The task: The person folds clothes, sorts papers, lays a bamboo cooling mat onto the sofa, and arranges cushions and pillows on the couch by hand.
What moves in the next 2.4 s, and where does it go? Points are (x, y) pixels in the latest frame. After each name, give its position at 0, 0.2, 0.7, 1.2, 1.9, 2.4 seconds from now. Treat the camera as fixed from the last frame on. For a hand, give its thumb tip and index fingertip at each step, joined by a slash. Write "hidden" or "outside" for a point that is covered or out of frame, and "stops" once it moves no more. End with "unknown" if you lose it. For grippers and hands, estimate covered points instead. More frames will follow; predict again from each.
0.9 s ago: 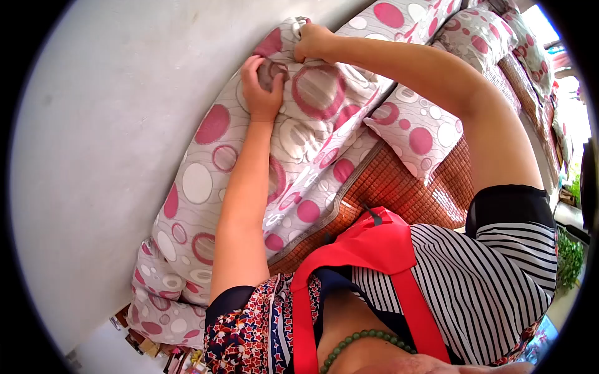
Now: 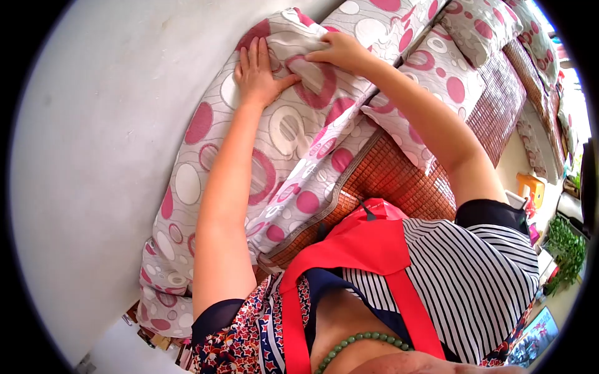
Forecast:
large sofa back cushion with pink circle-patterned cover: (265, 163) (266, 164) (270, 165) (269, 162) (267, 165) (254, 174)
left hand: (297, 78)/(260, 39) (293, 78)/(260, 39) (294, 73)/(260, 38) (293, 72)/(260, 43) (272, 80)/(250, 59) (192, 176)/(177, 165)
right hand: (306, 60)/(322, 46) (308, 75)/(313, 51) (313, 66)/(314, 45) (335, 63)/(339, 45) (277, 53)/(271, 33) (276, 58)/(270, 46)

